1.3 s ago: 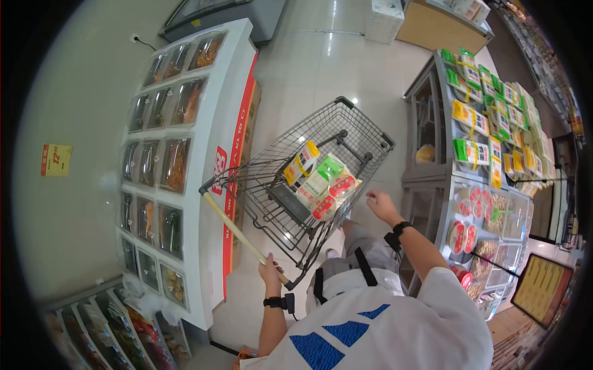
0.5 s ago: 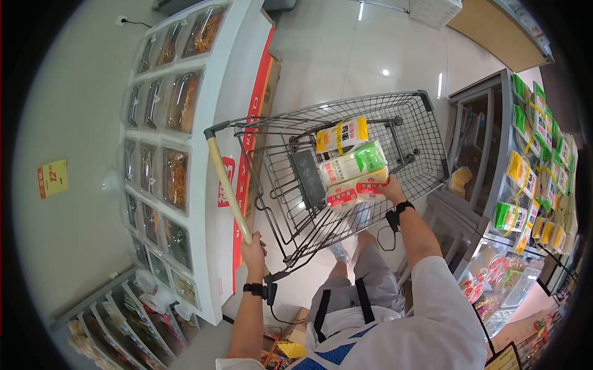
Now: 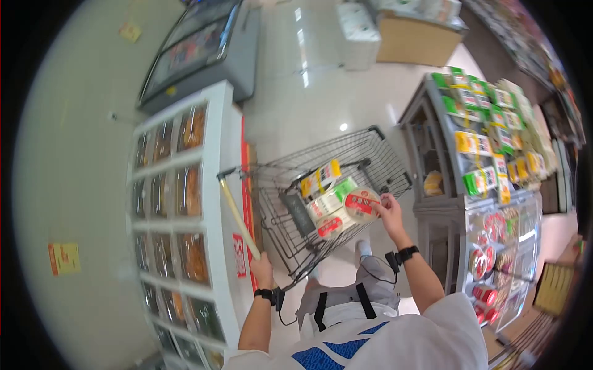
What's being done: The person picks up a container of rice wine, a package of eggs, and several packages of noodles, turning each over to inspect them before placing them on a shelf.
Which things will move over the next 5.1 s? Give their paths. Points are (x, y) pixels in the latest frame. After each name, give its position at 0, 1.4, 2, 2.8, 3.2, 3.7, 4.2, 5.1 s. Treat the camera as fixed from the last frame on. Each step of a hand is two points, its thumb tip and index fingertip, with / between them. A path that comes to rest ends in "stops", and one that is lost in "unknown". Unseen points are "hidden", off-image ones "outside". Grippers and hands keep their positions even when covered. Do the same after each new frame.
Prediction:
wire shopping cart: (317, 199) (338, 186) stops
round rice wine tub with red label: (362, 204) (393, 353) (386, 369) outside (417, 359) (425, 333) (446, 315) (480, 276)
left hand: (264, 252)/(266, 258) outside outside outside outside outside/(422, 367) (450, 353)/(462, 341) (499, 290)/(511, 273)
right hand: (374, 204)/(378, 199) outside outside outside outside outside/(448, 366) (460, 357)/(476, 341) (504, 296)/(501, 290)

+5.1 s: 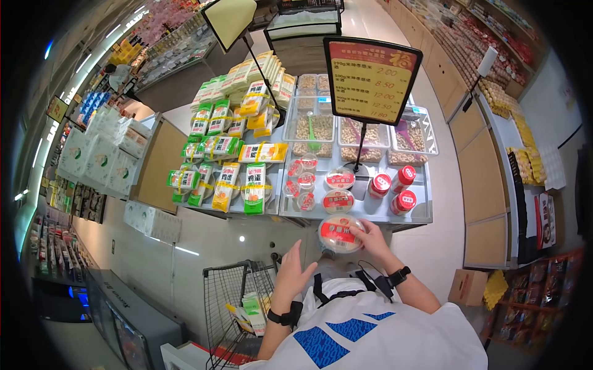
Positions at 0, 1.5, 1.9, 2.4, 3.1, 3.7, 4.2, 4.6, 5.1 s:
wire shopping cart: (239, 310) (239, 310) (239, 310) (239, 310) (249, 326) (251, 327) (248, 323) (238, 318) (238, 318)
round rice wine tub with red label: (341, 233) (333, 201) stops
round rice wine tub with red label: (272, 329) (272, 329) (272, 329) (272, 329) (272, 329) (273, 330) (236, 344) outside outside
left hand: (315, 263)/(300, 241) (296, 303)/(283, 299) (296, 340)/(286, 338) outside outside outside outside outside outside
right hand: (352, 228)/(352, 222) (324, 205)/(320, 198) (302, 259)/(299, 256) (262, 309)/(261, 306) (262, 329)/(260, 321) (268, 329)/(267, 323) (231, 342)/(229, 336) (222, 365)/(223, 362) outside

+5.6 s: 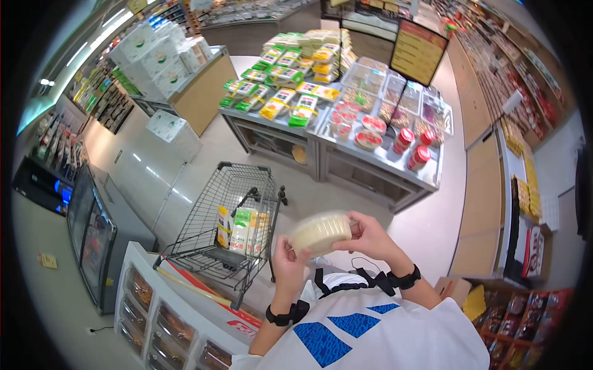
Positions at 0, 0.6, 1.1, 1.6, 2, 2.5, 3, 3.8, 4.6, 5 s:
round rice wine tub with red label: (320, 234) (383, 280) (378, 238) (327, 153) (364, 126) (376, 113) (375, 120) stops
left hand: (308, 247)/(297, 235) (365, 298)/(364, 285) (383, 263)/(371, 220) (308, 166)/(344, 162) (372, 149)/(360, 114) (359, 142)/(349, 126) (340, 150)/(323, 147) (314, 165)/(301, 161) (237, 246)/(225, 248) (239, 260)/(230, 267)
right hand: (335, 245)/(335, 223) (396, 300)/(400, 260) (380, 267)/(393, 212) (348, 165)/(344, 141) (377, 124)/(377, 116) (385, 111)/(385, 114) (382, 120)/(380, 122) (374, 136)/(375, 137) (273, 167)/(273, 168) (235, 189)/(236, 190)

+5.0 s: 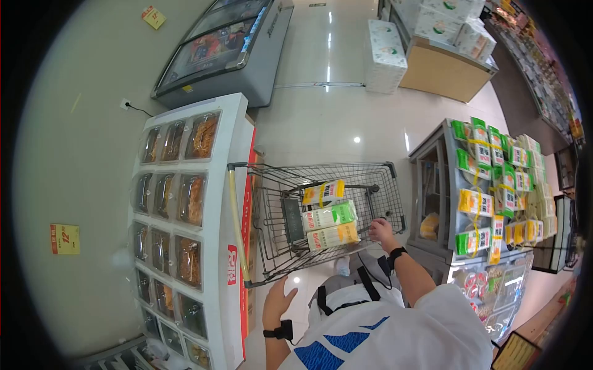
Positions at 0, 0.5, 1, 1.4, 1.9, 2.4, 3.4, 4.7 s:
wire shopping cart: (320, 217) (318, 218) (319, 220) (324, 220) (315, 213) (308, 195) stops
yellow egg noodle pack taped to a bowl: (323, 192) (323, 192) (322, 193) (326, 196) (354, 249) (367, 303) (407, 341) outside
left hand: (297, 291)/(285, 278) (251, 238)/(242, 238) (250, 238)/(247, 237) (248, 240)/(245, 240) (241, 238)/(226, 234) (336, 288)/(347, 277) (394, 347)/(400, 324) outside/(422, 367)
right hand: (372, 224)/(371, 221) (327, 205)/(335, 202) (327, 202)/(328, 199) (334, 208)/(335, 203) (369, 266)/(368, 260) (389, 311)/(385, 304) (403, 365)/(419, 339) outside

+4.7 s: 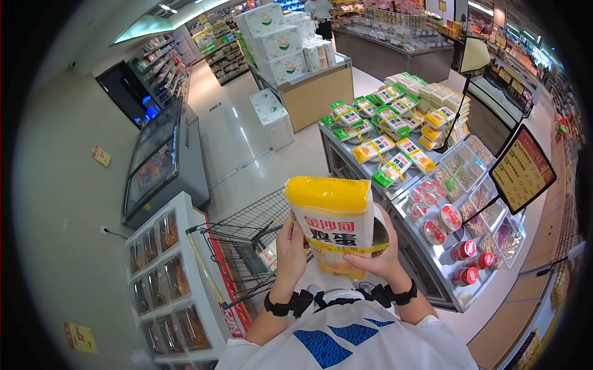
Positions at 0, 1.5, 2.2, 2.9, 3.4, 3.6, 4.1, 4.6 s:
yellow egg noodle pack taped to a bowl: (335, 229) (382, 185) (318, 159) (334, 141) (386, 126) (407, 128) (415, 140) (417, 149)
left hand: (296, 220)/(306, 212) (353, 189)/(343, 176) (316, 171)/(315, 155) (327, 151)/(316, 134) (351, 137)/(337, 129) (351, 140)/(336, 132) (347, 151)/(332, 144) (346, 156)/(333, 152)
right hand: (344, 257)/(367, 202) (404, 181)/(381, 175) (333, 165)/(343, 134) (338, 147)/(350, 133) (390, 125)/(391, 127) (409, 127)/(410, 130) (418, 138)/(418, 143) (420, 145)/(423, 152)

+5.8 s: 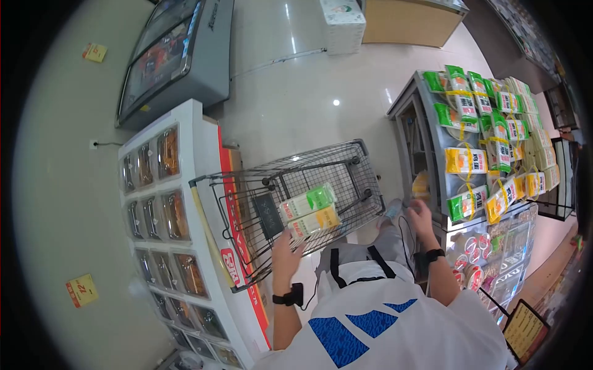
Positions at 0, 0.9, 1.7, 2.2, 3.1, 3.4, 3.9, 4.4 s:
wire shopping cart: (295, 203) (299, 214) (300, 185) (305, 180) (303, 175) (302, 154) (298, 122) (291, 101)
cream and yellow noodle pack: (314, 223) (307, 223) (321, 245) (406, 333) (434, 311) (440, 277) (410, 200) (351, 90)
left hand: (303, 244)/(289, 230) (222, 241)/(223, 242) (223, 239)/(220, 238) (240, 249)/(227, 244) (239, 237)/(235, 235) (230, 210)/(224, 208) (233, 170)/(228, 170) (235, 138)/(229, 138)
right hand: (412, 208)/(412, 201) (315, 222)/(323, 214) (331, 260)/(338, 252) (402, 350)/(410, 342) (428, 348)/(438, 331) (440, 319)/(451, 299) (427, 236)/(437, 221) (365, 101)/(370, 97)

